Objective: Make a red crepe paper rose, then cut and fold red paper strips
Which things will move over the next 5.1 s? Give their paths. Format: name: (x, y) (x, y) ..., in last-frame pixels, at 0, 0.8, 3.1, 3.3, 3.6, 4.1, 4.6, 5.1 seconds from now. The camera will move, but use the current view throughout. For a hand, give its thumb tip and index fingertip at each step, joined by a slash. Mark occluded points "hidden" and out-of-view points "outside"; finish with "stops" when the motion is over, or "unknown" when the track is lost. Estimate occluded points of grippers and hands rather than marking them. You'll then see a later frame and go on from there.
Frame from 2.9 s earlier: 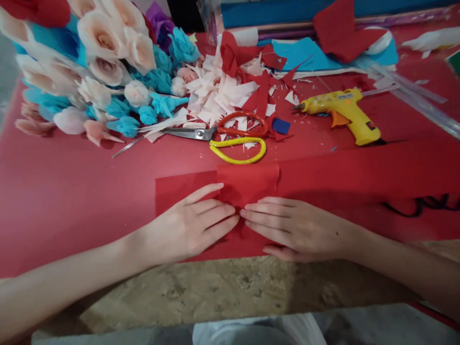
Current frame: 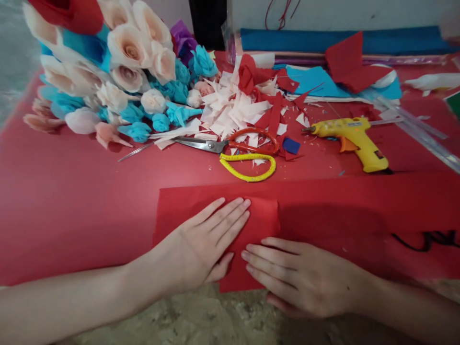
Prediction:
folded red crepe paper piece: (250, 235) (246, 246) (253, 246) (250, 243) (249, 246) (249, 244) (249, 244) (249, 251)
left hand: (234, 249)/(247, 217) (233, 251)/(242, 215) (233, 253)/(248, 217) (232, 253)/(248, 218) (234, 252)/(249, 217) (233, 250)/(239, 210) (231, 234)/(229, 197) (226, 222)/(242, 204)
right hand: (267, 294)/(248, 270) (259, 250)/(254, 219) unknown

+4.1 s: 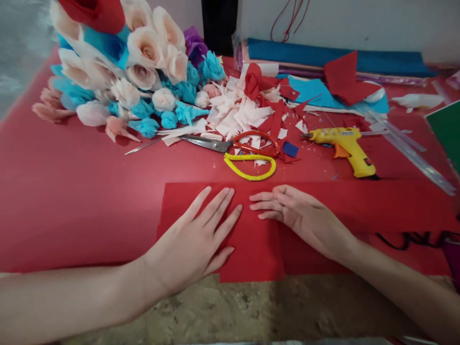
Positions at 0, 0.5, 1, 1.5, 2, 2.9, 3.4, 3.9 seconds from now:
folded red crepe paper piece: (250, 238) (250, 237) (250, 243) (236, 234) (237, 205) (253, 236) (244, 265) (241, 275)
left hand: (234, 243)/(240, 207) (234, 228)/(232, 194) (228, 217)/(244, 200) (237, 215)/(243, 196) (234, 205)/(244, 188) (211, 210)/(223, 232) (205, 259)/(218, 275) (216, 270)/(225, 278)
right hand: (276, 194)/(275, 200) (281, 192)/(279, 198) (273, 194)/(266, 187) (247, 203)/(246, 205) (257, 201)/(259, 207) (286, 202)/(273, 224) (294, 237)/(278, 270) (279, 300)/(251, 272)

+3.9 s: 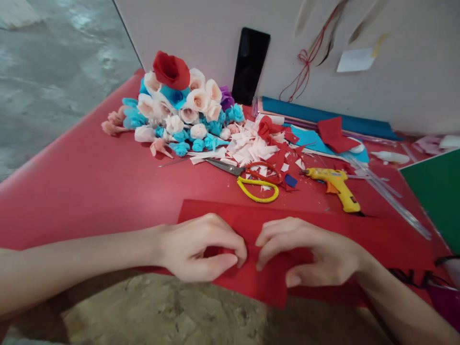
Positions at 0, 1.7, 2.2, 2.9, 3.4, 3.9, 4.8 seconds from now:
folded red crepe paper piece: (253, 270) (281, 219) (273, 225) (246, 277) (254, 267) (300, 237) (272, 150)
long red crepe paper strip: (309, 220) (309, 220) (309, 220) (309, 220) (309, 220) (309, 220) (266, 232)
right hand: (282, 289)/(259, 272) (301, 206)/(304, 221) (294, 215)/(296, 230) (269, 265)/(271, 283) (282, 238)/(292, 249) (301, 209)/(298, 213) (347, 258)/(327, 231)

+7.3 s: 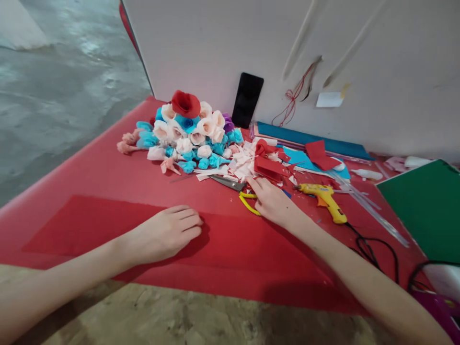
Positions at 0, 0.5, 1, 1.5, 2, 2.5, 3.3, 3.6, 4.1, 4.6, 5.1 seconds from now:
long red crepe paper strip: (183, 235) (172, 222) (166, 225) (165, 227) (183, 222) (202, 221) (203, 210) (209, 208) (211, 211) (212, 210) (207, 210)
scissors with red and yellow handles: (242, 188) (291, 200) (305, 219) (318, 238) (319, 240) (308, 255) (302, 249) (306, 255) (308, 254) (311, 254) (301, 253)
left hand: (192, 227)/(199, 232) (211, 238)/(218, 240) (249, 223)/(250, 213) (244, 220)/(244, 210) (254, 225)/(252, 222) (262, 222)/(271, 221) stops
right hand: (261, 199)/(243, 180) (288, 207)/(286, 199) unknown

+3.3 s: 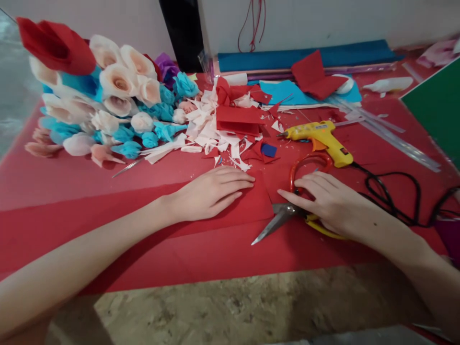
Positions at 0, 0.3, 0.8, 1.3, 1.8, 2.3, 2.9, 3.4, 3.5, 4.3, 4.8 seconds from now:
long red crepe paper strip: (129, 206) (138, 200) (143, 203) (146, 201) (146, 201) (150, 200) (144, 201) stops
scissors with red and yellow handles: (295, 209) (299, 214) (301, 213) (304, 213) (291, 214) (285, 216) (287, 217) (274, 220) (274, 220) (257, 219) (249, 224)
right hand: (306, 206)/(281, 192) (314, 205)/(286, 197) (318, 207)/(297, 200) (331, 208)/(307, 198) (303, 213)/(290, 193) (301, 211)/(286, 200) (299, 216)/(287, 195) (285, 211)/(273, 199) (287, 210)/(274, 201) (274, 209)/(270, 204) (269, 213)/(260, 209)

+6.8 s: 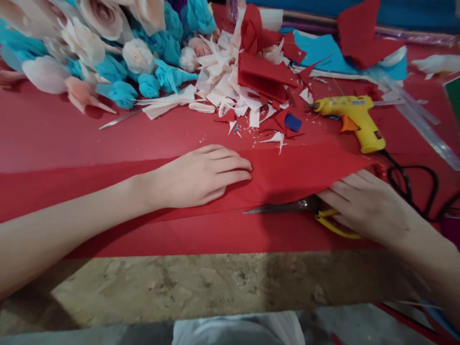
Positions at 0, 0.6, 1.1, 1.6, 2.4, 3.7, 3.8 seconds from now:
scissors with red and yellow handles: (306, 204) (302, 202) (296, 200) (299, 203) (292, 205) (275, 209) (269, 209)
right hand: (333, 195)/(311, 191) (321, 196)/(306, 180) (315, 188)/(299, 182) (321, 191)/(303, 185) (313, 198)/(298, 184) (292, 199)/(280, 187) (289, 199)/(276, 188)

